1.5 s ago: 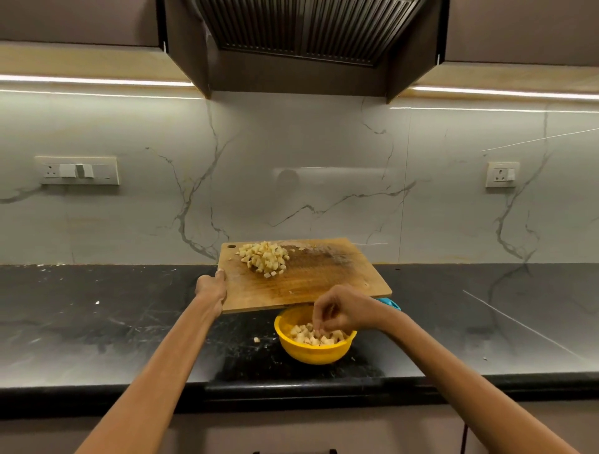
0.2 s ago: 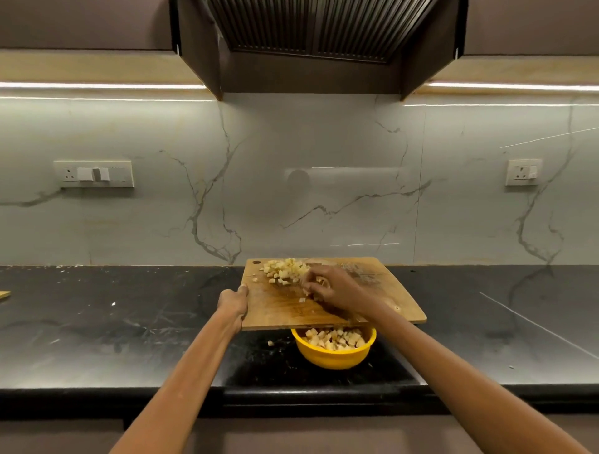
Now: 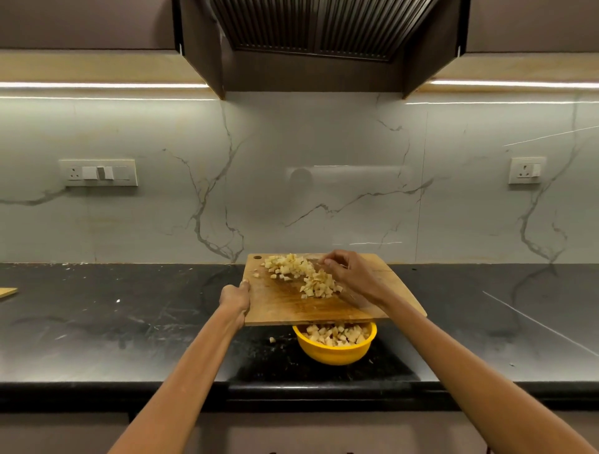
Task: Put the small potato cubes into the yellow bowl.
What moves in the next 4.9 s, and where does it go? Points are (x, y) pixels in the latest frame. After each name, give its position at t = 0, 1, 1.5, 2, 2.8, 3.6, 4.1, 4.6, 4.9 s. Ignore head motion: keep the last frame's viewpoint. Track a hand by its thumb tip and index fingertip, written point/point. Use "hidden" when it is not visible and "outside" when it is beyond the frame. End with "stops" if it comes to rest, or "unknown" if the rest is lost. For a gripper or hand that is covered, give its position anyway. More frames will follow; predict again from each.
wooden cutting board: (328, 288) (331, 285) (333, 284) (333, 283) (325, 284) (329, 286) (328, 284) (335, 279) (335, 278)
pile of small potato cubes: (301, 275) (311, 286) (310, 282) (313, 287) (288, 265) (301, 274) (303, 276) (319, 285) (325, 304)
left hand: (245, 280)/(248, 295) (252, 278)/(255, 291) (253, 277)/(257, 291) (253, 277)/(257, 290) (246, 278)/(249, 291) (247, 279)/(251, 294) (247, 277)/(251, 290) (256, 272)/(260, 286) (255, 271)/(259, 283)
right hand: (325, 261)/(319, 263) (335, 277)/(318, 295) (328, 274)/(313, 296) (335, 279)/(323, 285) (298, 265)/(299, 268) (320, 279)/(316, 280) (325, 266)/(308, 284) (338, 266)/(318, 279) (343, 265)/(321, 274)

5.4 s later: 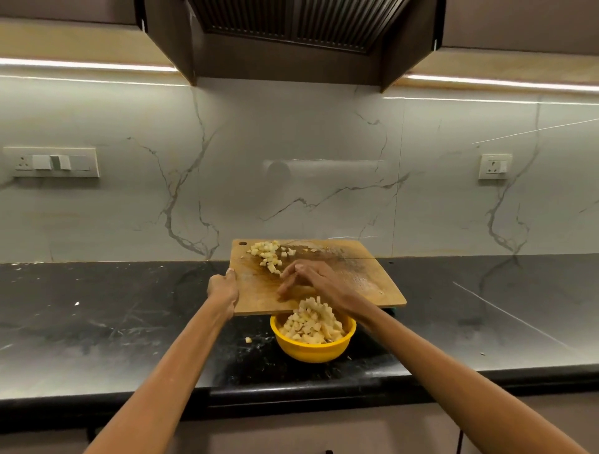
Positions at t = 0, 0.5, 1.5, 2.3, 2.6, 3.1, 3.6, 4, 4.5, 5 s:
pile of small potato cubes: (309, 309) (268, 260) (284, 267) (293, 267) (291, 270) (291, 271) (306, 286) (306, 293) (311, 314) (312, 320)
left hand: (230, 269)/(233, 283) (230, 267)/(238, 282) (229, 267)/(237, 281) (227, 266)/(234, 282) (226, 268)/(235, 283) (226, 265)/(234, 279) (238, 263)/(249, 278) (233, 266)/(243, 281) (234, 264)/(244, 280) (231, 264)/(239, 278)
right hand: (297, 264)/(284, 279) (245, 252)/(246, 247) (258, 246)/(258, 243) (307, 240)/(302, 241) (312, 238)/(310, 249) (279, 247)/(272, 254) (297, 254)/(286, 266) (308, 258)/(290, 271) (313, 268)/(299, 275) (307, 271)/(294, 278)

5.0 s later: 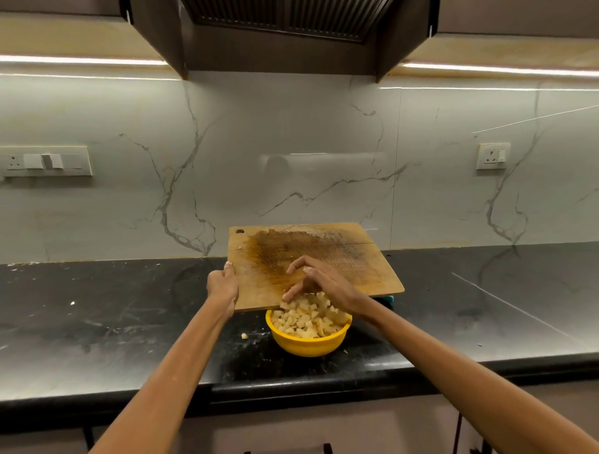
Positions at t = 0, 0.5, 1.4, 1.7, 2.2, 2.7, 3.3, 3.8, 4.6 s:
wooden cutting board: (310, 265) (306, 267) (293, 258) (293, 257) (277, 266) (283, 297) (283, 290) (286, 285) (286, 285)
left hand: (226, 261)/(235, 275) (223, 265)/(232, 279) (212, 260)/(221, 272) (211, 261)/(219, 273) (207, 270)/(216, 287) (208, 311)/(209, 323) (231, 306)/(230, 313) (274, 309)/(276, 311) (271, 317)/(279, 316)
right hand: (302, 266)/(289, 274) (325, 259)/(308, 262) (319, 287)/(308, 282) (338, 250)/(334, 253) (340, 249)/(342, 259) (353, 293)/(355, 297) (349, 275)/(349, 286) (294, 295)/(308, 296) (315, 345)/(318, 315)

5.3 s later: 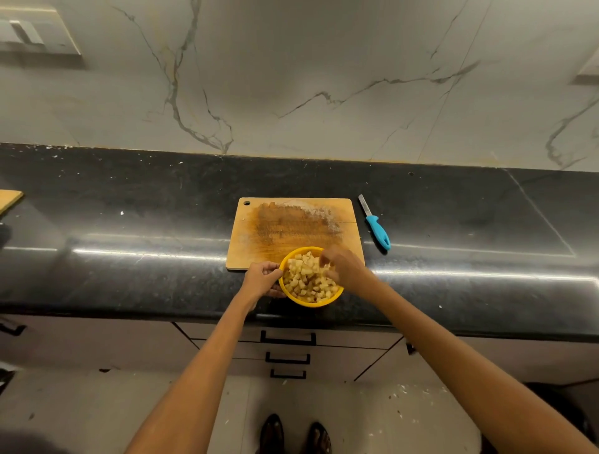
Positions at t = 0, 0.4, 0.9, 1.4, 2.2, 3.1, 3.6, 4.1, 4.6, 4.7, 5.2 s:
yellow bowl: (312, 277) (312, 277) (312, 277) (312, 277) (312, 277) (312, 277) (312, 277) (312, 277) (311, 277) (311, 276) (334, 276)
pile of small potato cubes: (310, 278) (309, 278) (303, 279) (308, 278) (307, 278) (309, 278) (308, 278) (310, 278) (309, 278) (311, 277) (332, 276)
left hand: (282, 272)/(285, 271) (281, 273)/(284, 271) (283, 271)/(285, 270) (282, 272)/(284, 271) (282, 272)/(285, 270) (282, 272)/(284, 271) (282, 273)/(285, 271) (282, 273)/(285, 270) (281, 273)/(285, 270) (281, 272)/(286, 268) (305, 269)/(312, 266)
right hand: (324, 269)/(321, 264) (323, 260)/(319, 260) (312, 269)/(306, 263) (319, 270)/(318, 269) (315, 269)/(316, 267) (331, 269)/(325, 268) (321, 272)/(320, 269) (324, 254)/(319, 259) (337, 265)/(326, 262) (345, 260)/(341, 255) (370, 263)/(358, 271)

